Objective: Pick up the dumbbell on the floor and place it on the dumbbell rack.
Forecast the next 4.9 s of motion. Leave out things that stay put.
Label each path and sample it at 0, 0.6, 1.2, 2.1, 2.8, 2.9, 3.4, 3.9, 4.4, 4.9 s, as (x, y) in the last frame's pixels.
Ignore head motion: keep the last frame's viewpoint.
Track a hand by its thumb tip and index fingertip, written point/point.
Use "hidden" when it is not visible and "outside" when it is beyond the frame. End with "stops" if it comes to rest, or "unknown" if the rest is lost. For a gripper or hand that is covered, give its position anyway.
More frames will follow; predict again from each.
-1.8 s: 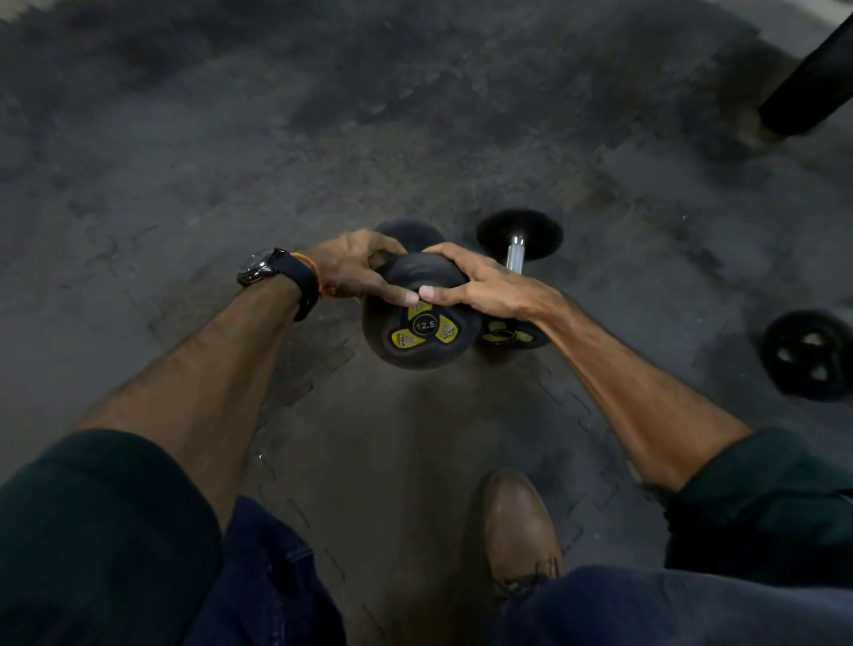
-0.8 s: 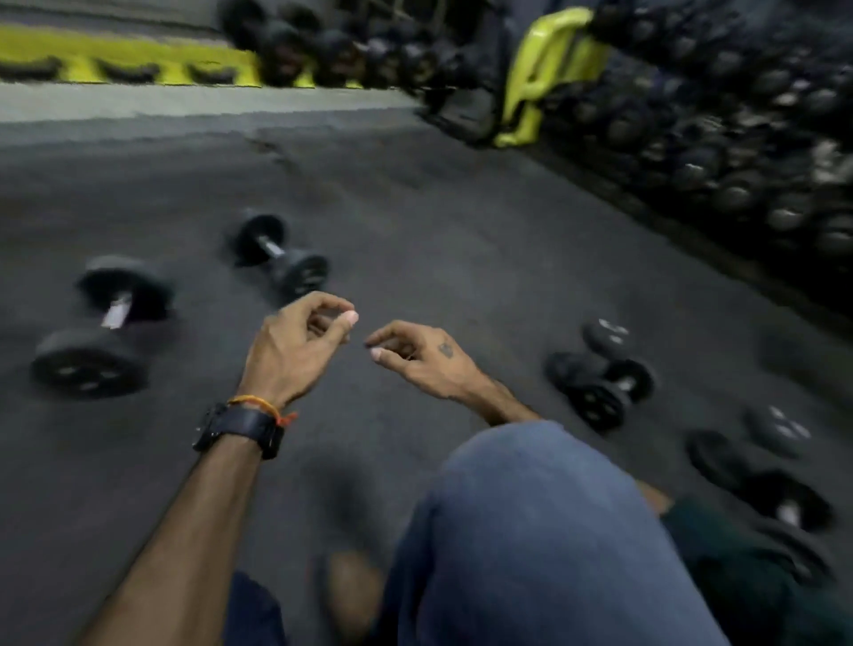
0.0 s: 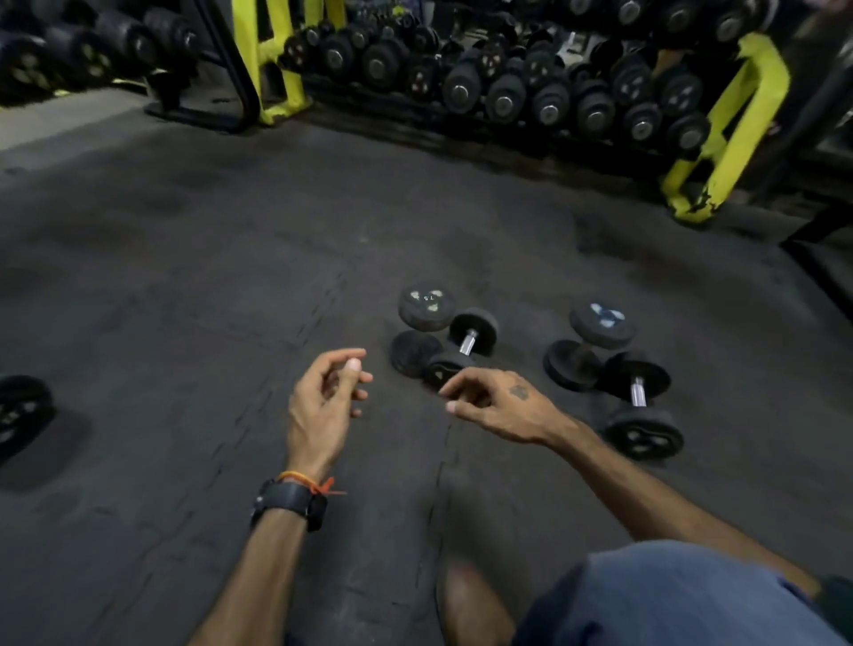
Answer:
black dumbbell with green 7.5 label: (421, 330) (420, 332) (381, 392) (372, 407) (339, 435) (343, 436) (377, 432) (365, 405) outside outside
black dumbbell with green 7.5 label: (465, 346) (465, 346) (465, 346) (457, 402) (451, 395) (447, 400) (447, 407) (493, 369) outside outside
left hand: (352, 361)/(363, 355) (373, 268)/(376, 272) (385, 359)/(395, 377) (394, 393)/(389, 403) (343, 429)/(350, 425) (354, 424)/(356, 422) (386, 407)/(386, 412) (384, 355)/(371, 361) outside outside
right hand: (449, 406)/(447, 396) (429, 302)/(432, 307) (389, 376)/(379, 354) (445, 393)/(452, 399) (438, 400)/(444, 402) (440, 409)/(434, 404) (430, 390)/(435, 393) (463, 358)/(480, 354) outside unknown

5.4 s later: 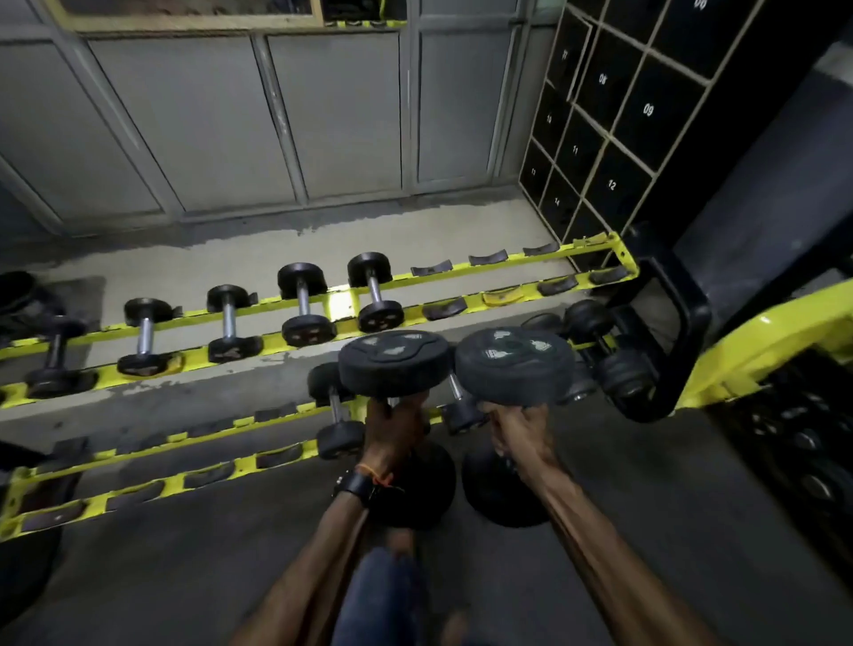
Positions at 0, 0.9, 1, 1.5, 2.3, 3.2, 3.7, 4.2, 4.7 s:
black dumbbell with green 7.5 label: (397, 424) (444, 275) (441, 278) (440, 282) (442, 277) (442, 277) hidden hidden hidden
black dumbbell with green 7.5 label: (513, 424) (508, 267) (505, 268) (500, 278) (502, 269) (502, 269) hidden hidden hidden
left hand: (426, 393)/(421, 400) (452, 260)/(449, 265) (448, 266)/(446, 266) (447, 266)/(445, 270) (430, 281)/(435, 282) outside unknown
right hand: (487, 402)/(499, 420) (494, 258)/(501, 259) (491, 259)/(498, 260) (486, 267)/(491, 272) (505, 284)/(500, 277) (338, 619)/(319, 616) outside unknown

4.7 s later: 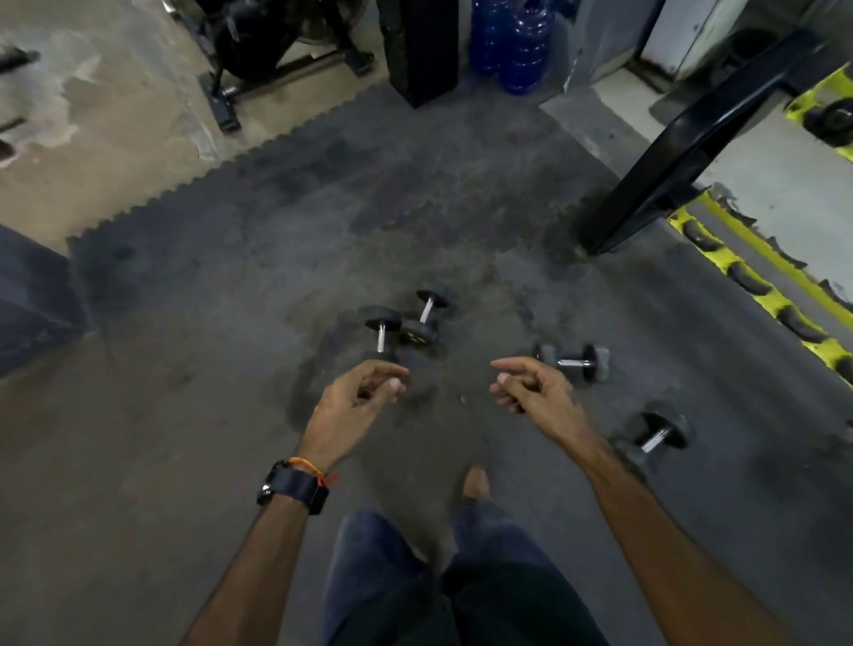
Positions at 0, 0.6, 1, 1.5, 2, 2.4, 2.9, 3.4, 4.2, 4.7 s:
black dumbbell with yellow 12.5 label: (381, 338) (381, 338) (381, 338) (380, 340) (377, 348) (367, 363) (367, 363) hidden hidden hidden
left hand: (396, 381)/(404, 375) (310, 306)/(320, 307) (317, 349)/(324, 348) (367, 377)/(373, 354) (372, 370)/(385, 354) (401, 374)/(395, 362) (419, 464)/(423, 464) (386, 587)/(400, 591) outside outside
right hand: (505, 378)/(496, 369) (392, 352)/(392, 344) (379, 394)/(380, 386) (398, 400)/(401, 394) (401, 396)/(404, 391) (401, 404)/(407, 399) (416, 481)/(424, 479) (376, 593)/(388, 600) outside outside

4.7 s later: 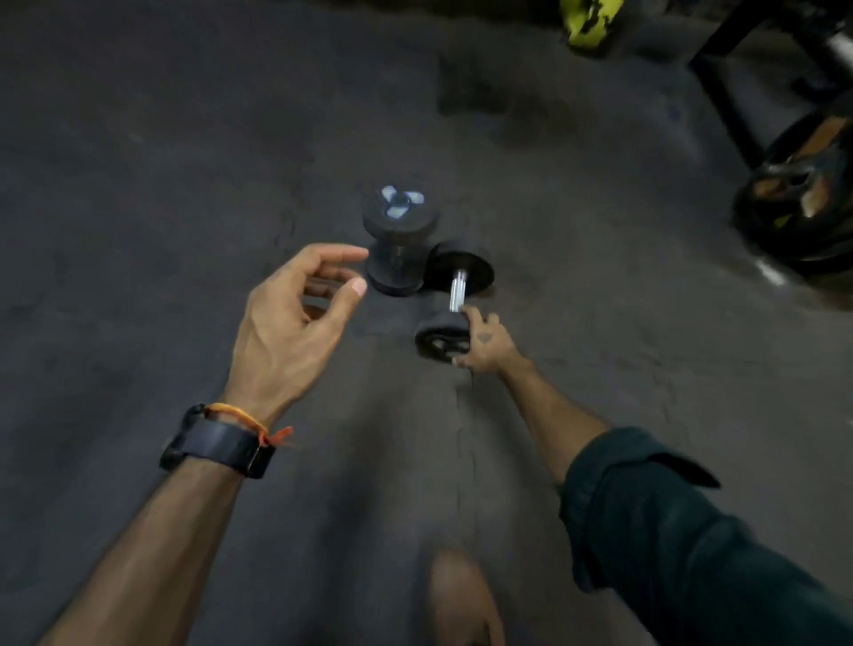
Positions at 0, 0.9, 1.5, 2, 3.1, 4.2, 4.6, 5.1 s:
black dumbbell with blue 10 label: (456, 298) (419, 313) (320, 368) (336, 365) (289, 503) hidden hidden hidden
left hand: (359, 279)/(363, 254) (358, 287)/(365, 278) (306, 343)/(311, 350) (326, 330)/(312, 345) (331, 464)/(318, 483) unknown
right hand: (451, 364)/(466, 315) (456, 307)/(469, 303) (354, 388)/(337, 364) (358, 346)/(377, 312) (337, 461)/(330, 454) unknown

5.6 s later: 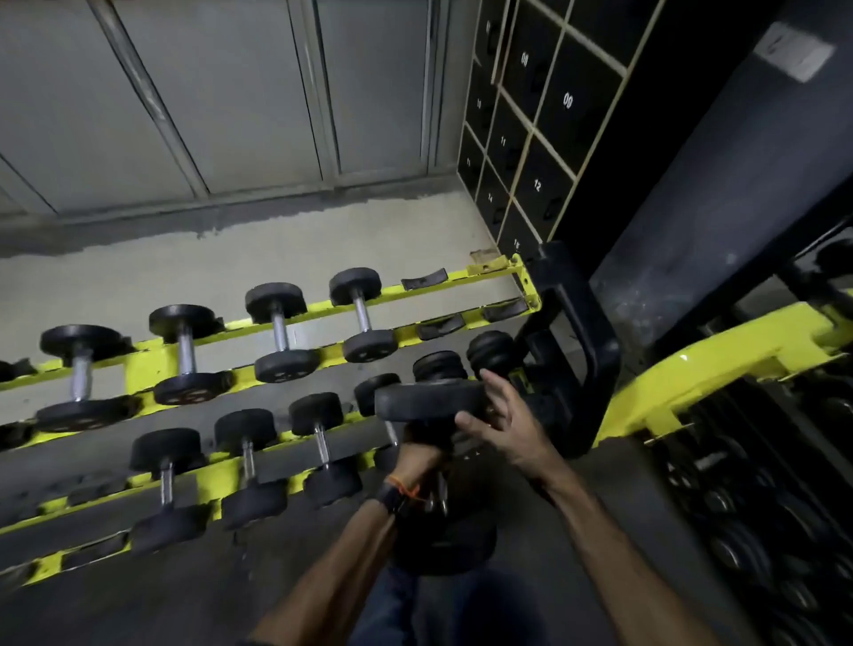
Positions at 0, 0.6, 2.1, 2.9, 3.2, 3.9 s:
black dumbbell with blue 10 label: (436, 469) (444, 302) hidden hidden hidden hidden
left hand: (447, 453)/(446, 437) (447, 282)/(452, 278) outside unknown
right hand: (459, 423)/(475, 375) (477, 252)/(476, 249) outside unknown

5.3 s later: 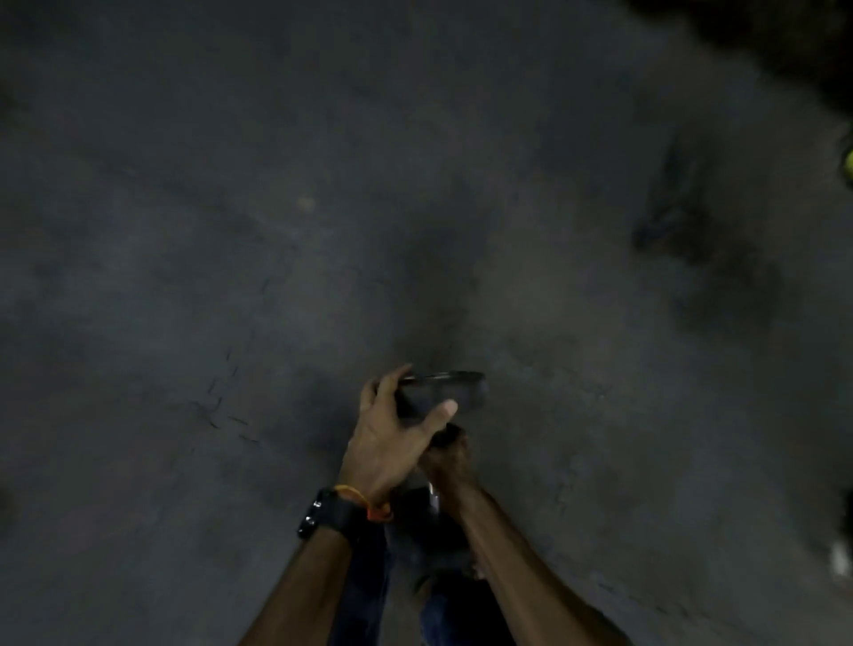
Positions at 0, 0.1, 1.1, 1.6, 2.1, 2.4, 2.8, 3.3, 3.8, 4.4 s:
black dumbbell with blue 10 label: (437, 459) (423, 471) hidden hidden hidden hidden outside hidden hidden hidden
left hand: (453, 398)/(419, 366) (420, 411)/(389, 363) unknown

